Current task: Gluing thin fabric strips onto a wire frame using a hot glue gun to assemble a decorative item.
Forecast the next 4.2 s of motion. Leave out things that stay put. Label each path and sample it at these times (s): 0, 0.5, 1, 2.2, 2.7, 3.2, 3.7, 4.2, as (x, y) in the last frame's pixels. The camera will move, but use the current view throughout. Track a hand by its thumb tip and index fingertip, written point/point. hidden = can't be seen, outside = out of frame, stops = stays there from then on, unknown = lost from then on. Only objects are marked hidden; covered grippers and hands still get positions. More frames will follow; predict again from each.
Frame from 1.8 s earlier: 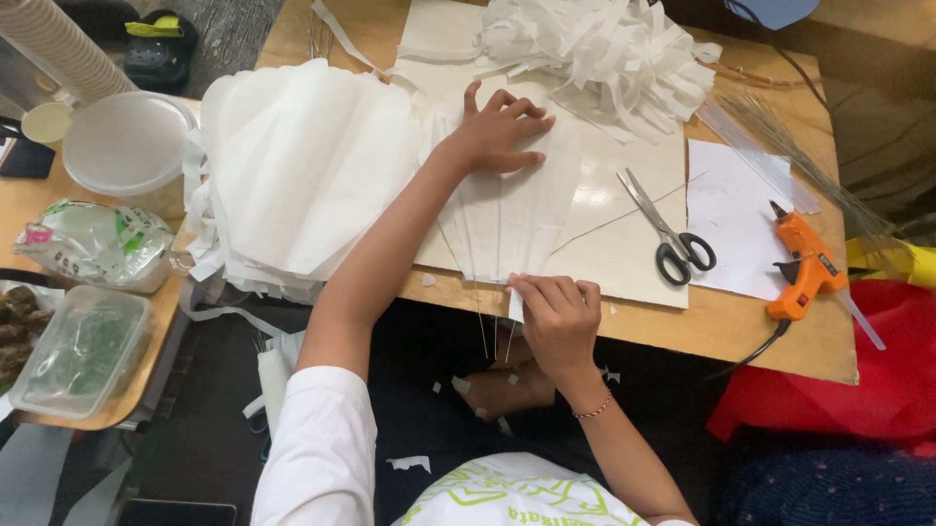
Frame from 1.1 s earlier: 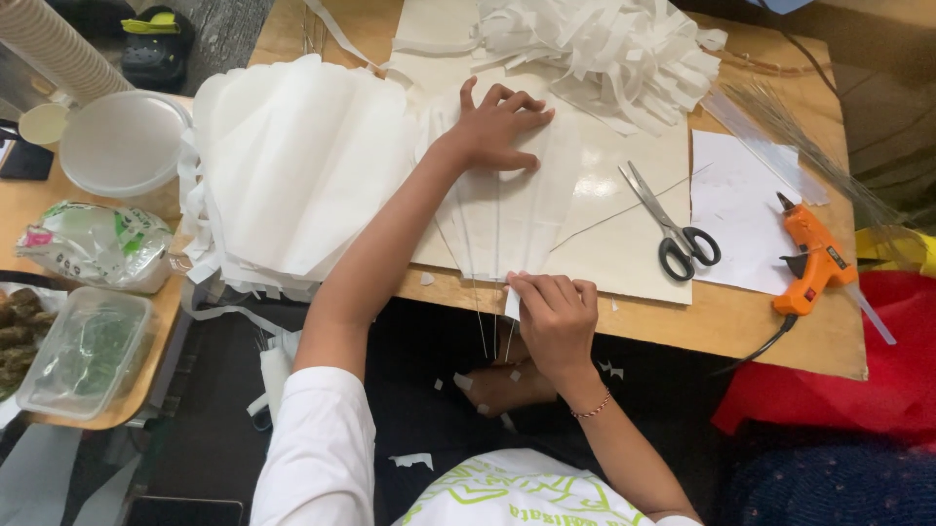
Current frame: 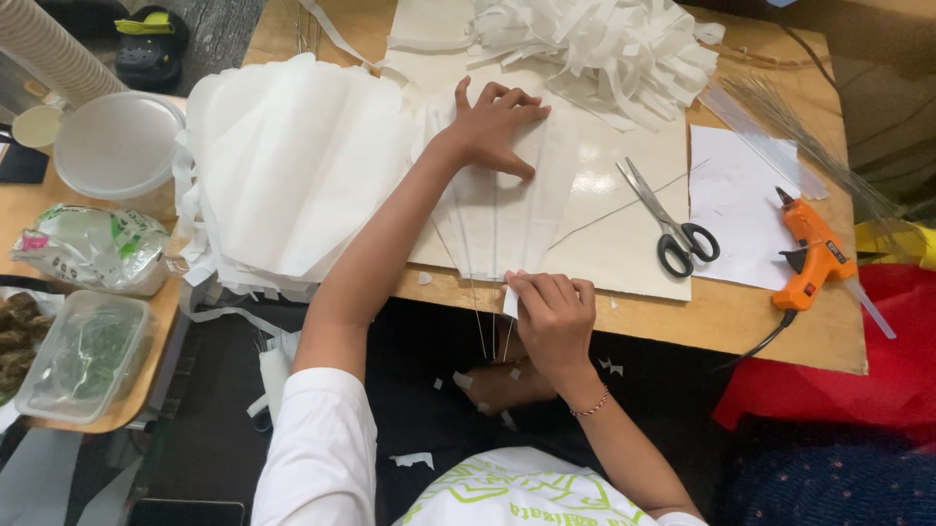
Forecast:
left hand: (529, 177)/(547, 114) (537, 154)/(542, 118) (536, 177)/(543, 115) (531, 119)/(543, 121) (529, 119)/(544, 117) (527, 123)/(545, 117) (540, 161)/(548, 116) (543, 173)/(549, 112)
right hand: (514, 274)/(510, 280) (514, 274)/(510, 280) (516, 276)/(509, 278) (572, 165)/(544, 147) (569, 193)/(540, 173) (568, 216)/(534, 201) (571, 258)/(528, 240) (553, 280)/(529, 260)

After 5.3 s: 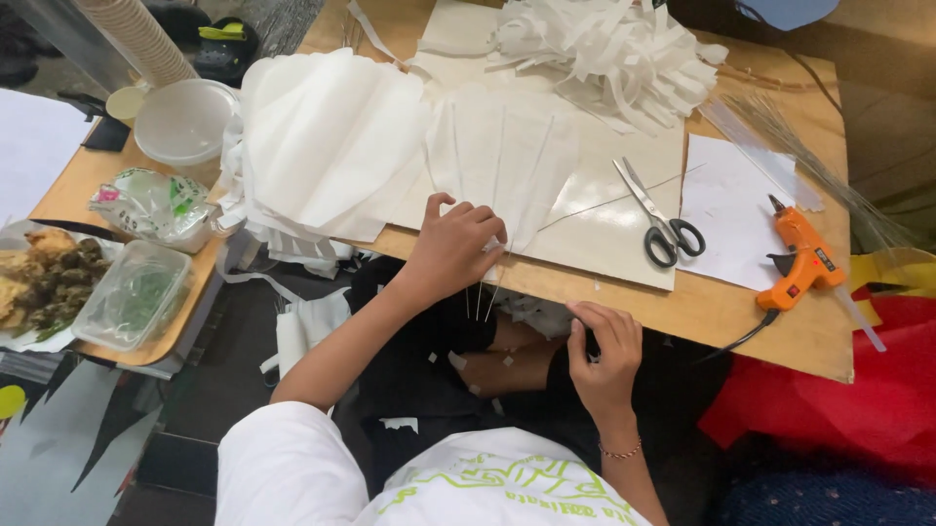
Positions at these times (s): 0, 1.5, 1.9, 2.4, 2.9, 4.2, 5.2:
orange hot glue gun: (806, 256) (799, 242) (829, 246) (786, 239) (772, 238) (680, 216) (608, 179)
thin white fabric strip: (519, 202) (538, 128) (533, 121) stops
left hand: (500, 252)/(498, 240) (545, 96)/(548, 91) (508, 164)/(505, 153) (525, 218)/(528, 162) (527, 218)/(527, 170) (529, 217)/(531, 174) (532, 219)/(536, 170)
right hand: (575, 317)/(567, 305) (773, 257)/(791, 292) (818, 280)/(814, 289) (760, 269)/(777, 249) (747, 268)/(769, 246) (653, 247)/(682, 208) (597, 216)/(614, 178)

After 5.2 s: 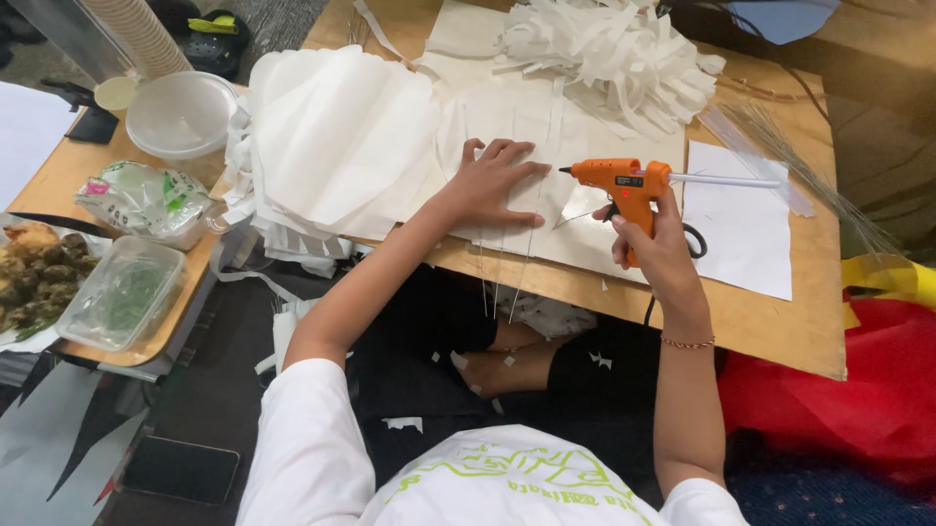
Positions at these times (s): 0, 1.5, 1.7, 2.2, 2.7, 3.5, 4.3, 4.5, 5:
orange hot glue gun: (626, 184) (604, 181) (603, 178) (612, 185) (602, 182) (602, 185) (610, 183) (605, 183) (599, 186)
right hand: (614, 220)/(630, 184) (597, 210)/(609, 179) (594, 208)/(606, 179) (602, 212)/(613, 183) (594, 209)/(605, 180) (598, 215)/(608, 185) (603, 212)/(615, 184) (598, 212)/(610, 185) (594, 213)/(603, 186)

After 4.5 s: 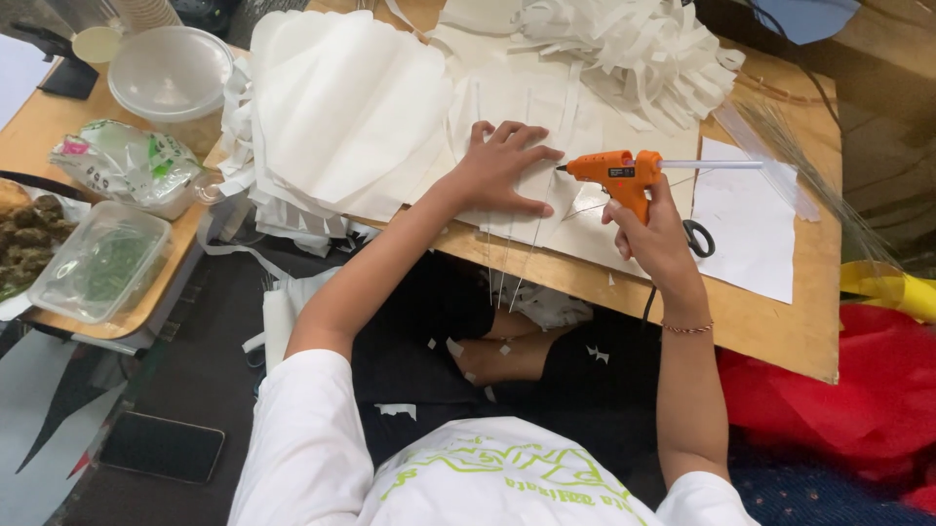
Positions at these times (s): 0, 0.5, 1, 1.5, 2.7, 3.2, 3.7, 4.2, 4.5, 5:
orange hot glue gun: (622, 174) (615, 177) (613, 179) (623, 175) (620, 178) (617, 180) (616, 185) (616, 191) (610, 193) (623, 188)

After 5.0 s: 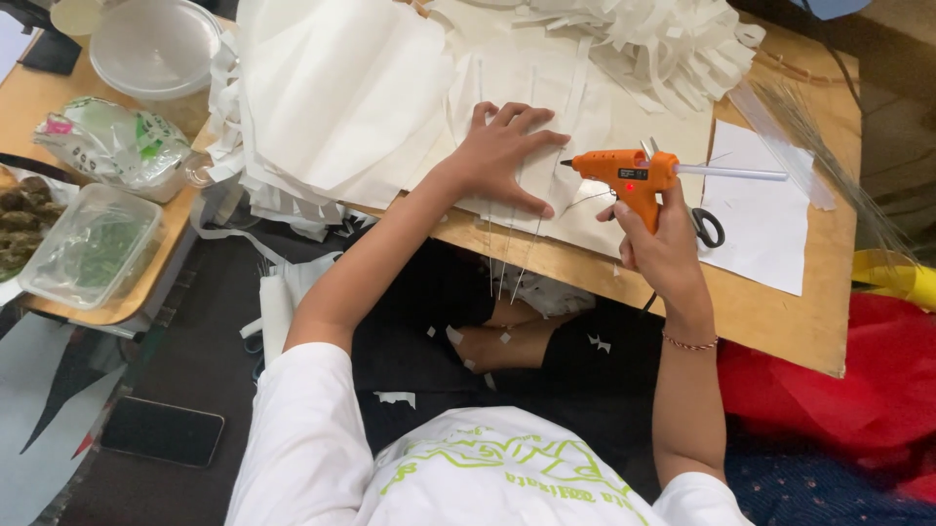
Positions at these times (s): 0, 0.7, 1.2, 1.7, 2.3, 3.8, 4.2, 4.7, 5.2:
orange hot glue gun: (632, 175) (626, 181) (625, 185) (625, 189) (621, 200) (615, 221) (619, 226) (619, 233) (797, 208)
left hand: (555, 220)/(567, 146) (554, 222)/(568, 147) (555, 222)/(567, 146) (554, 229)/(570, 146) (545, 238)/(570, 144) (539, 235)/(567, 141) (540, 235)/(567, 140) (540, 236)/(567, 140) (538, 235)/(566, 125)
right hand: (622, 206)/(638, 172) (618, 209)/(637, 170) (616, 214)/(631, 181) (615, 216)/(629, 184) (612, 229)/(624, 195) (604, 249)/(618, 208) (606, 255)/(622, 214) (607, 262)/(624, 217) (778, 232)/(768, 221)

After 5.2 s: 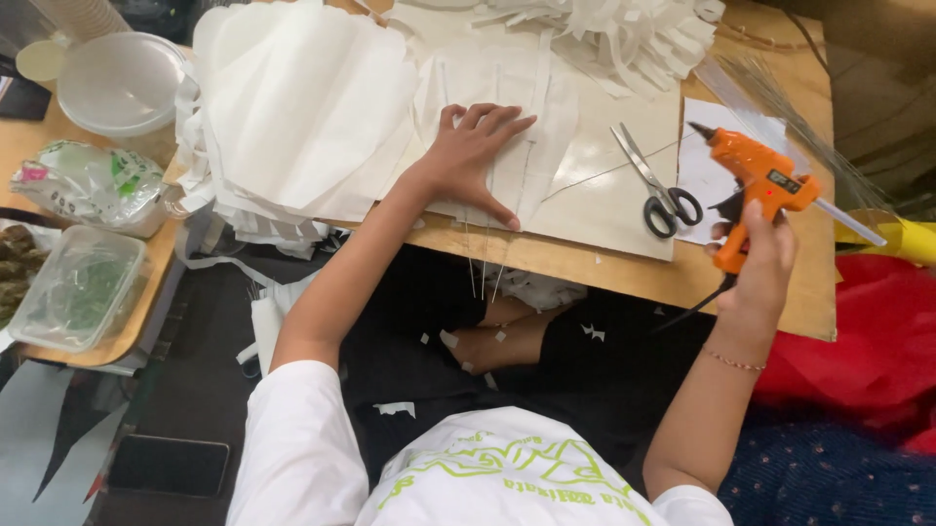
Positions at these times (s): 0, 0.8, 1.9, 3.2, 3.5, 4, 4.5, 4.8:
orange hot glue gun: (762, 178) (793, 213) (779, 220) stops
thin white fabric strip: (541, 80) (541, 80) (561, 128) (521, 185) stops
left hand: (516, 232)/(532, 119) (514, 234)/(532, 131) (521, 236)/(535, 141) (519, 165)/(519, 152) (524, 174)/(519, 154) (524, 185)/(519, 155) (530, 193)/(521, 154) (530, 193)/(520, 153)
right hand: (751, 204)/(742, 194) (784, 224)/(784, 263) (555, 129)/(569, 136) (518, 245)/(511, 244) (503, 254)/(500, 254) (503, 258)/(499, 258) stops

